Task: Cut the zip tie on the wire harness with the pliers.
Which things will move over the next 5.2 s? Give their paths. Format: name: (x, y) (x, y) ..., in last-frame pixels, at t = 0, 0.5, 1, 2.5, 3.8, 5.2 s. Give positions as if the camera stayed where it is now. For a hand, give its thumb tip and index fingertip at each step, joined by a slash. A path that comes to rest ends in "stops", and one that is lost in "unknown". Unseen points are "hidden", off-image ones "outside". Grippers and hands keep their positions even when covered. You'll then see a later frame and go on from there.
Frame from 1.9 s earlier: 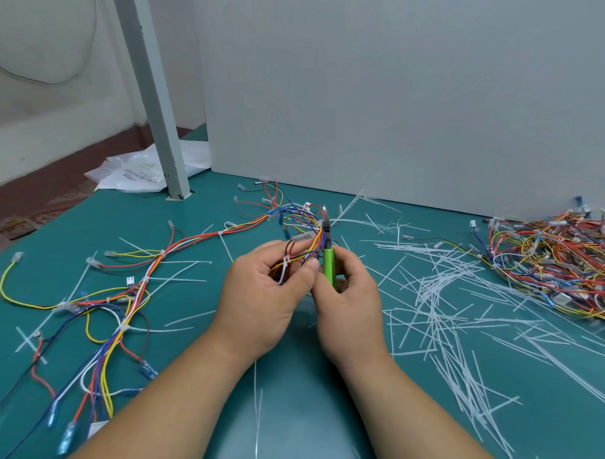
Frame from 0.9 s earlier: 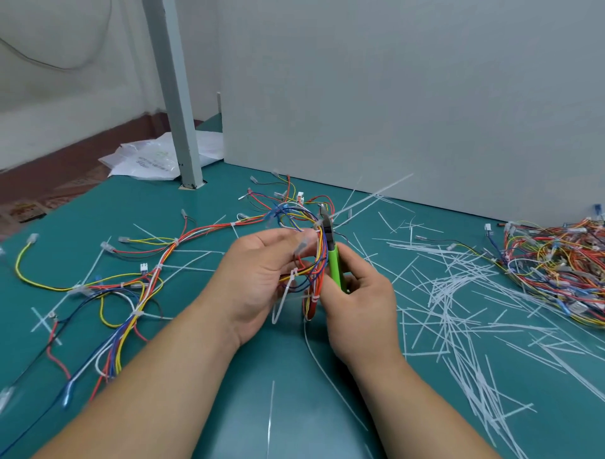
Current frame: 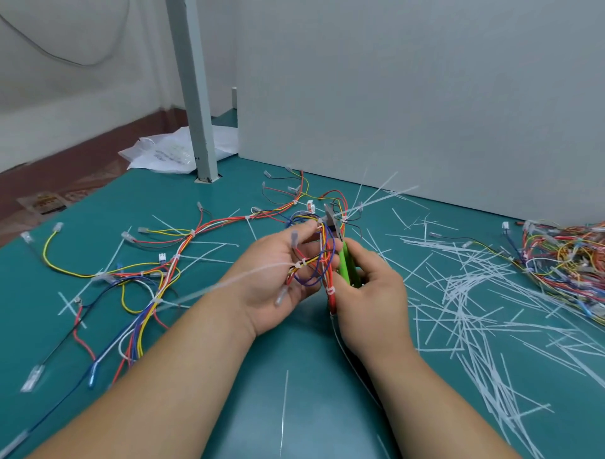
green-handled cutting pliers: (340, 246) (358, 233) (360, 236) (367, 235) (358, 240) (362, 241)
multicolored wire harness: (318, 237) (340, 224) (344, 228) (340, 221) (336, 226) (340, 226)
left hand: (321, 224)/(341, 237) (353, 222)/(342, 231) (348, 205)/(355, 234) (347, 203)/(344, 218) (345, 211)/(343, 225) (348, 214)/(347, 232)
right hand: (323, 261)/(321, 258) (337, 255)/(353, 221) (339, 256)/(338, 240) (343, 259)/(363, 220) (341, 260)/(346, 234) (342, 257)/(340, 242)

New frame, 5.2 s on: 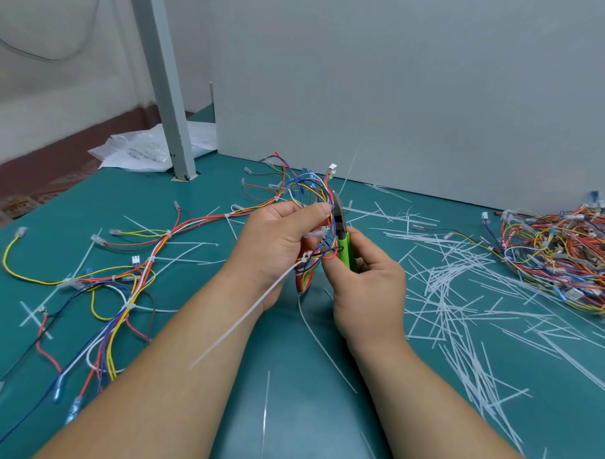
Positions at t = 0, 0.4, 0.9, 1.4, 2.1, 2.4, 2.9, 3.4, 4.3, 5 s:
green-handled cutting pliers: (342, 236) (342, 237) (344, 237) (347, 238) (343, 236) (343, 237) (349, 234) (361, 230) (354, 233) (355, 231)
multicolored wire harness: (319, 221) (319, 222) (320, 221) (324, 224) (321, 223) (322, 224) (328, 221) (342, 214) (335, 214) (334, 214)
left hand: (327, 209)/(325, 227) (328, 209)/(325, 225) (330, 209)/(327, 225) (339, 213)/(334, 229) (334, 211)/(327, 228) (337, 215)/(330, 230) (327, 196)/(337, 224) (351, 220)/(365, 220) (340, 204)/(329, 227) (335, 205)/(339, 224)
right hand: (323, 253)/(320, 238) (320, 252)/(327, 228) (321, 253)/(320, 236) (321, 247)/(323, 241) (318, 250)/(323, 238) (317, 250)/(322, 240) (327, 246)/(323, 235) (332, 247)/(333, 227) (328, 244)/(331, 231) (326, 246)/(337, 226)

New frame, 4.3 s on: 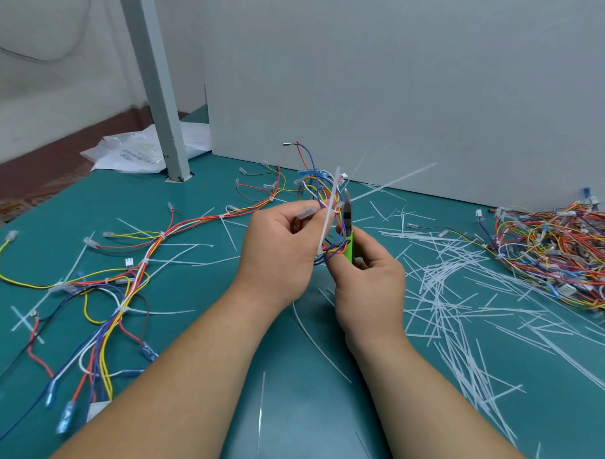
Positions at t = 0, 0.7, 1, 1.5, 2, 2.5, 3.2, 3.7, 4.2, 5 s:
multicolored wire harness: (328, 214) (327, 213) (327, 214) (327, 215) (330, 214) (335, 216) (332, 218) (337, 215) (338, 219) (340, 221)
left hand: (333, 204)/(323, 226) (329, 204)/(332, 223) (333, 199)/(332, 211) (329, 202)/(327, 213) (329, 208)/(340, 210) (332, 209)/(336, 223) (320, 194)/(338, 205) (348, 222)/(322, 179) (340, 219)/(348, 204) (339, 223)/(349, 211)
right hand: (322, 244)/(324, 231) (320, 245)/(331, 226) (324, 244)/(346, 218) (324, 247)/(336, 223) (324, 244)/(331, 222) (326, 242)/(324, 234) (327, 244)/(323, 231) (330, 237)/(325, 224) (323, 245)/(325, 226) (324, 249)/(329, 223)

